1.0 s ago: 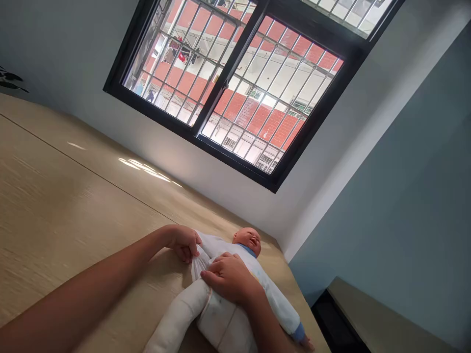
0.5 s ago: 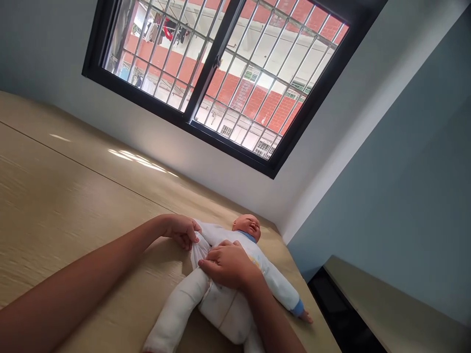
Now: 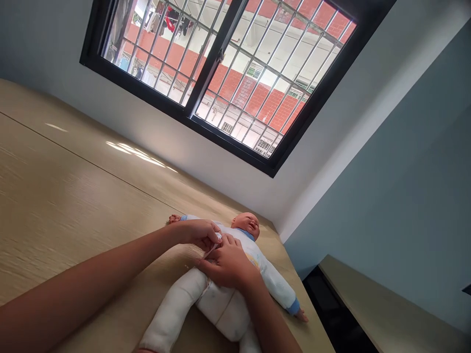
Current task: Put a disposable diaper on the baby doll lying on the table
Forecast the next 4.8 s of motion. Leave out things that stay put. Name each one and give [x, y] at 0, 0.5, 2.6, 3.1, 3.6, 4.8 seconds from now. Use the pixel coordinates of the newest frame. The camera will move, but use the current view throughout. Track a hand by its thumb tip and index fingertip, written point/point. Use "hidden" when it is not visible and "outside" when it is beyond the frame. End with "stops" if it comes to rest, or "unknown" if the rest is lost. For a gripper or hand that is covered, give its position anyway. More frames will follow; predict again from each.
right hand: [195, 261]/[200, 268] [225, 265]/[215, 258] [255, 261]/[253, 265] [250, 262]/[250, 277] [241, 276]/[243, 272] [243, 272]/[244, 271]

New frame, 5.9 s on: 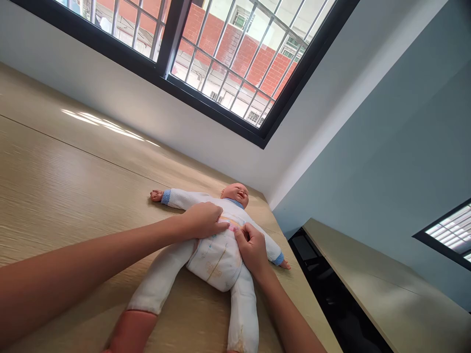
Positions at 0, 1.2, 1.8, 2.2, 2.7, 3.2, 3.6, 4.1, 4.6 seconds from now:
left hand: [228, 223]/[214, 225] [222, 221]/[217, 224] [222, 220]/[218, 224] [224, 220]/[217, 224] [223, 220]/[216, 225] [224, 220]/[216, 225] [223, 220]/[215, 225] [223, 220]/[215, 225] [202, 205]/[199, 212]
right hand: [236, 228]/[244, 241] [237, 228]/[245, 240] [237, 228]/[244, 240] [238, 228]/[244, 240] [238, 228]/[244, 240] [238, 228]/[245, 240] [238, 229]/[245, 240] [238, 228]/[245, 241] [250, 223]/[249, 238]

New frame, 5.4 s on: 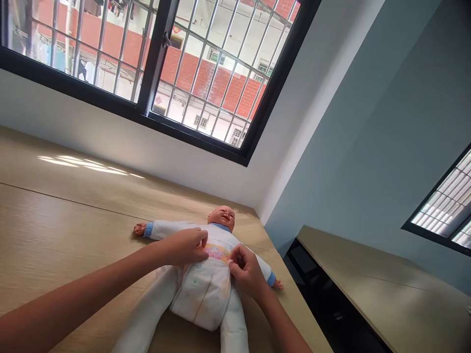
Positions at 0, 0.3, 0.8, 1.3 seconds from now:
left hand: [207, 253]/[202, 249] [191, 267]/[202, 250] [188, 255]/[196, 255] [188, 248]/[196, 253]
right hand: [230, 265]/[232, 263] [231, 265]/[231, 264] [229, 264]/[229, 264] [256, 274]/[254, 271]

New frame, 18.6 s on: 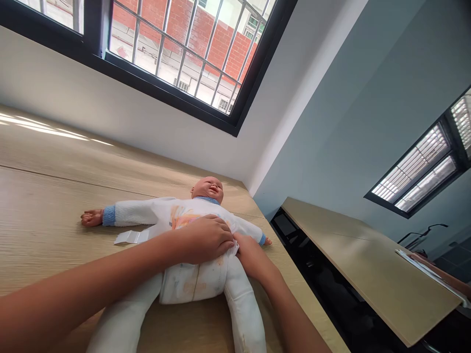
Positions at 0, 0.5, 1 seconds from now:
left hand: [234, 243]/[230, 251] [235, 256]/[228, 256] [234, 252]/[223, 255]

